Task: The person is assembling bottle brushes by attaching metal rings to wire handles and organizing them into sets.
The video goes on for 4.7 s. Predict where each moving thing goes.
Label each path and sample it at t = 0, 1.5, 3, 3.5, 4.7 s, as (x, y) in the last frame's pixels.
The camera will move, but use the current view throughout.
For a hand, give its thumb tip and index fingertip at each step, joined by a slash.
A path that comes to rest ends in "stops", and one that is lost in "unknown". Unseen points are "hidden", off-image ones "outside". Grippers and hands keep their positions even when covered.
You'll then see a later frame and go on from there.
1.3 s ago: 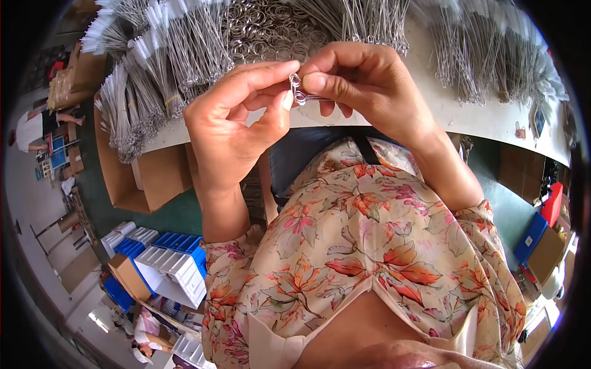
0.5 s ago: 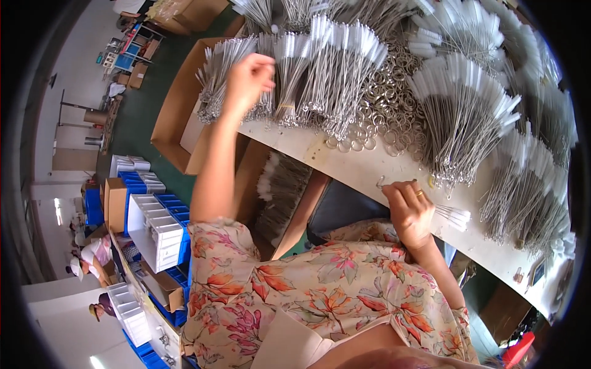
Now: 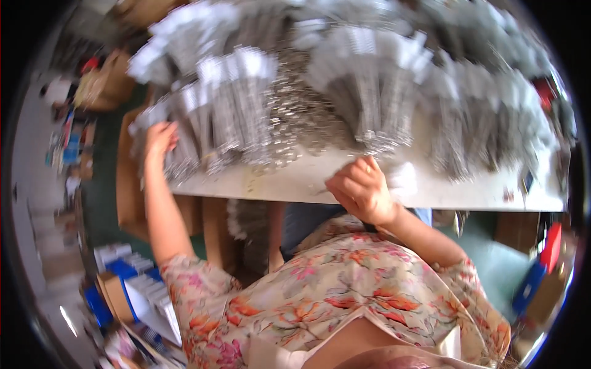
set of white bottle brushes on a metal ring: (392, 181) (375, 181) (375, 181) (375, 181) hidden
small bunch of thin wire brushes: hidden (216, 87) (221, 126) (278, 135) (354, 181)
left hand: (175, 123)/(175, 130) (227, 91)/(228, 96) (232, 139)/(248, 133) (266, 131)/(288, 129) (362, 225)/(377, 138)
right hand: (341, 188)/(337, 184) (482, 84)/(472, 80) (530, 116)/(529, 117) unknown

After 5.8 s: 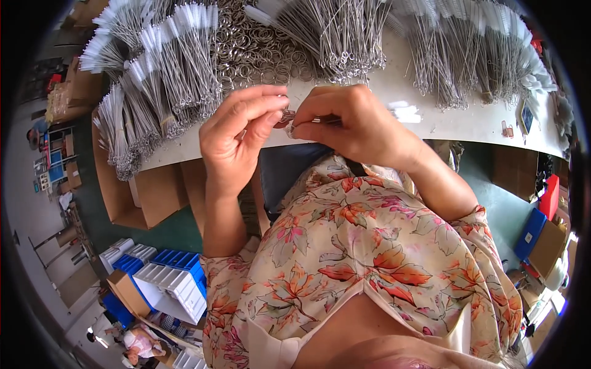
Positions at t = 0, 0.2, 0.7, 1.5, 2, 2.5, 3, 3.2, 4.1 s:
set of white bottle brushes on a metal ring: (332, 118) (306, 121) (336, 132) (320, 119) (285, 108) (256, 148) (202, 181) (212, 184) hidden
small bunch of thin wire brushes: (295, 131) (312, 135) (357, 106) (304, 81) (273, 104) (243, 188) (192, 202) (205, 193) hidden
left hand: (276, 108)/(280, 103) (281, 117)/(291, 107) (295, 104)/(283, 66) (278, 76)/(287, 50) (245, 105)/(248, 87) (175, 160)/(189, 145) (172, 170)/(179, 163) (230, 166)/(229, 168) (112, 46)/(127, 37)
right hand: (304, 128)/(303, 121) (315, 134)/(311, 138) (342, 87)/(330, 93) (312, 81)/(305, 84) (278, 103)/(272, 98) (231, 162)/(229, 152) (251, 135)/(248, 129) (268, 130)/(265, 126) (309, 64)/(298, 62)

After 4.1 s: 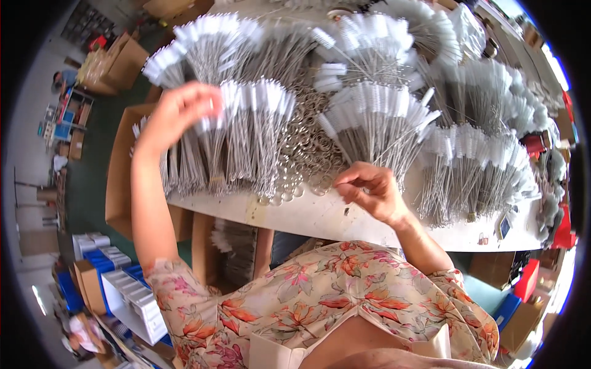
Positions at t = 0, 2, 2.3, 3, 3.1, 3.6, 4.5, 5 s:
bunch of large white bottle brushes: hidden (433, 81) (496, 68) (468, 84) (428, 96) (384, 213) (435, 208) (350, 214)
metal split ring: hidden hidden hidden hidden hidden hidden (312, 178) (323, 199)
left hand: (211, 103)/(220, 97) (230, 33)/(230, 32) (213, 50)/(218, 43) (397, 125)/(407, 111) (412, 136)/(423, 120) (376, 211)/(385, 205) (313, 184)/(311, 180) (317, 198)/(321, 194)
right hand: (343, 189)/(337, 185) (445, 61)/(446, 61) (494, 64)/(493, 65) (480, 85)/(465, 83) (431, 120)/(417, 115) (410, 176)/(399, 172) (382, 211)/(384, 210) (329, 223)/(327, 216)

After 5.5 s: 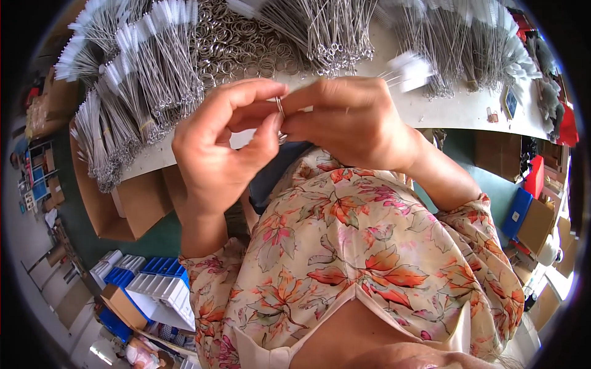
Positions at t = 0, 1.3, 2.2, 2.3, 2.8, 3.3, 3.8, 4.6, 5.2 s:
bunch of large white bottle brushes: (374, 85) (336, 107) (329, 104) stops
metal split ring: (279, 105) (261, 132) (262, 127) stops
small bunch of thin wire brushes: hidden hidden (70, 120) (90, 72) (112, 72) (78, 82) (144, 76) (193, 70) (199, 67)
few white-bristled wire brushes: hidden hidden outside outside outside (480, 11) (502, 29) (515, 88) (505, 96)
left hand: (277, 116)/(276, 89) (94, 128)/(95, 126) (90, 129)/(91, 129) (98, 87)/(101, 85) (126, 78)/(127, 83) (89, 92)/(90, 78) (139, 74)/(159, 65) (207, 83)/(224, 84) (219, 85)/(233, 87)
right hand: (305, 132)/(297, 125) (279, 133)/(268, 130) outside outside (439, 2)/outside (473, 8)/(476, 8) (501, 27)/(500, 30) (520, 85)/(514, 88) (506, 75)/(503, 78)

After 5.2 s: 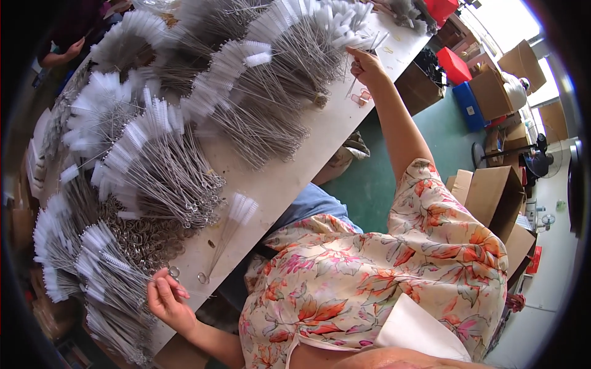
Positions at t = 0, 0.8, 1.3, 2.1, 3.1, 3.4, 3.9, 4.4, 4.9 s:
bunch of large white bottle brushes: (227, 234) (227, 234) (227, 234) hidden (228, 235) (211, 275) (194, 269) (202, 277) (202, 278)
metal split ring: (202, 278) (202, 278) hidden hidden (191, 280) (196, 292) (179, 281) (170, 273) (171, 273)
small bunch of thin wire brushes: (139, 274) (154, 268) (142, 255) (215, 261) (236, 236) (222, 274) (173, 273) (180, 274) (178, 275)
few white-bristled wire brushes: (360, 65) outside (142, 255) (215, 261) (236, 236) (222, 274) (173, 273) (180, 274) (178, 275)
left hand: (157, 278)/(166, 272) (164, 268)/(171, 258) (157, 222)/(151, 217) (222, 271)/(204, 259) (192, 277)/(193, 278) (191, 292)/(190, 287) (179, 281)/(158, 274) (168, 283)/(153, 260) (166, 279)/(149, 261)
right hand: (345, 47)/(346, 52) outside (176, 191)/(160, 178) (216, 261)/(219, 259) (220, 267)/(217, 265) (224, 271)/(223, 270) (173, 275)/(175, 270) (184, 274)/(182, 270) (168, 269)/(165, 266)

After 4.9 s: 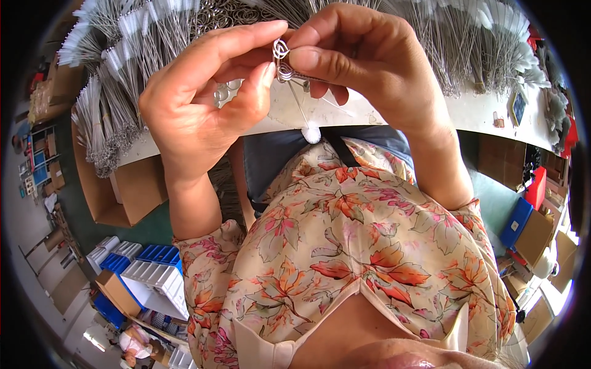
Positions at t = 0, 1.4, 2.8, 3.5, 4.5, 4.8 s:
bunch of large white bottle brushes: (300, 106) (198, 190) hidden hidden hidden hidden
metal split ring: (280, 61) (165, 136) hidden hidden hidden hidden
small bunch of thin wire brushes: (291, 70) (208, 175) hidden hidden hidden hidden
few white-bristled wire brushes: (291, 70) (208, 175) hidden hidden hidden hidden
left hand: (256, 66)/(264, 22) (138, 145)/(151, 132) (105, 30)/(116, 20) (86, 19)/(88, 19) outside outside
right hand: (301, 45)/(289, 43) (192, 155)/(187, 142) (263, 63)/(258, 62) outside outside outside

